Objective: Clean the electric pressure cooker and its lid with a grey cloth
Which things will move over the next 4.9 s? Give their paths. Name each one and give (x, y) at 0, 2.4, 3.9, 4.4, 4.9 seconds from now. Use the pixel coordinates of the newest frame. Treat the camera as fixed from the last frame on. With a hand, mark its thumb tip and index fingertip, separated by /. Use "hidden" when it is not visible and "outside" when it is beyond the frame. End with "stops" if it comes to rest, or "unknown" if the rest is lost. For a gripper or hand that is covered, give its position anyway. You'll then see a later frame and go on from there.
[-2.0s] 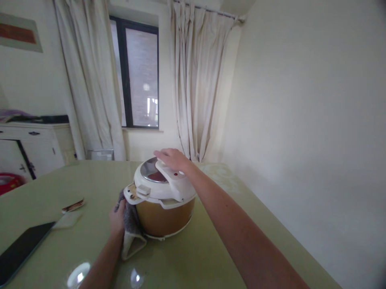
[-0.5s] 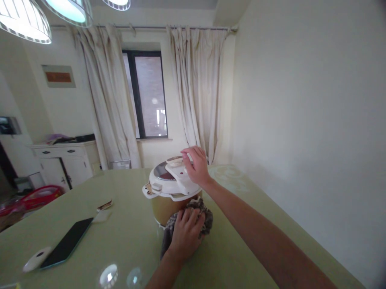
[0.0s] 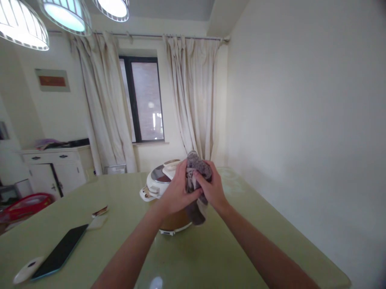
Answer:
grey patterned cloth: (197, 183) (202, 186) (201, 210) (184, 214) (194, 193)
white and brown electric pressure cooker: (169, 195) (166, 207) (170, 203) (170, 201) (170, 204)
left hand: (198, 187)/(189, 158) (141, 204)/(145, 198) (143, 208)/(150, 207) (144, 208)/(153, 207) (143, 208)/(151, 203)
right hand: (195, 171)/(199, 161) (194, 174)/(194, 174) (201, 196)/(203, 186) (169, 228)/(161, 209) (195, 196)/(187, 186)

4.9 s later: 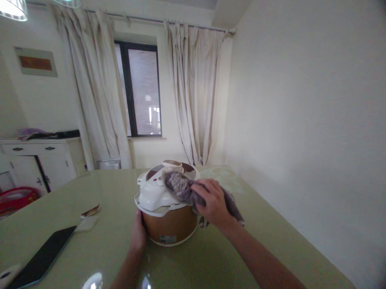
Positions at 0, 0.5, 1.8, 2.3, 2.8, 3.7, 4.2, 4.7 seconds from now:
grey patterned cloth: (196, 194) (207, 203) (201, 223) (196, 181) (198, 178) (196, 184) (194, 194) (195, 194)
right hand: (197, 197)/(189, 186) (206, 192)/(201, 187) (189, 222)/(197, 206) (185, 171)/(185, 170) (186, 172)/(186, 172) (185, 170)/(184, 171) (176, 186)/(172, 179) (177, 184)/(175, 179)

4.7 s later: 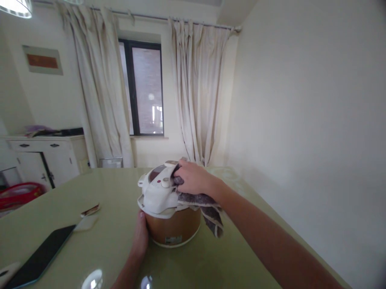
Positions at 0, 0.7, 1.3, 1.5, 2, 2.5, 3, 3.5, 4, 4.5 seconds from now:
grey patterned cloth: (197, 198) (175, 173) (184, 173) (180, 173) (175, 171) (175, 174) (176, 173) (181, 175) (179, 175) (177, 174)
right hand: (178, 187)/(176, 182) (161, 168)/(161, 163) (166, 163)/(175, 163) (160, 165)/(171, 160) (164, 169)/(162, 161) (159, 165)/(164, 161) (160, 165)/(167, 160) (164, 162)/(167, 160) (165, 161)/(167, 160) (160, 165)/(166, 159)

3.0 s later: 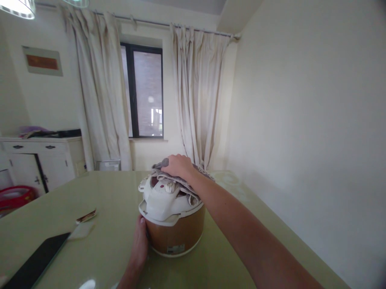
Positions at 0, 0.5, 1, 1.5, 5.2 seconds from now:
grey patterned cloth: (177, 177) (183, 179) (181, 180) (179, 178) (191, 232)
white and brown electric pressure cooker: (173, 212) (173, 212) (171, 212) (173, 211) (173, 204)
right hand: (161, 169)/(168, 164) (166, 166)/(168, 164) (167, 165)/(168, 164) (161, 168)/(168, 163) (194, 225)/(188, 217)

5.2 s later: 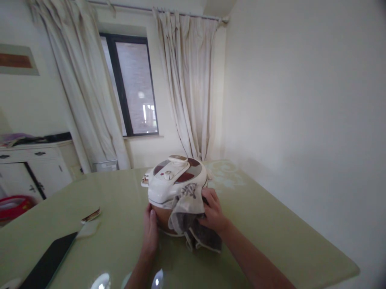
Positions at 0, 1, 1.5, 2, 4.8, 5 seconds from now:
grey patterned cloth: (194, 217) (208, 183) (211, 185) (203, 225) (188, 222) (198, 218)
right hand: (196, 210)/(190, 204) (194, 158)/(195, 165) (207, 158)/(204, 165) (199, 203)/(201, 188) (180, 236)/(176, 232) (192, 225)/(190, 217)

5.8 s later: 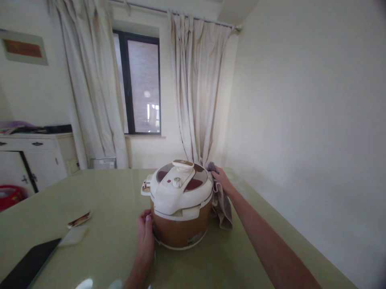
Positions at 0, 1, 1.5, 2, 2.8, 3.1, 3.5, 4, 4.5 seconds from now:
grey patterned cloth: (220, 197) (196, 231) (183, 249) (191, 247) (219, 206) (220, 211) (222, 201) (222, 209) (221, 199)
left hand: (146, 215)/(148, 212) (147, 212)/(152, 209) (123, 220)/(146, 213) (134, 220)/(148, 210) (139, 218)/(149, 210) (139, 218)/(149, 211) (139, 217)/(149, 210) (141, 218)/(150, 210) (144, 217)/(150, 210)

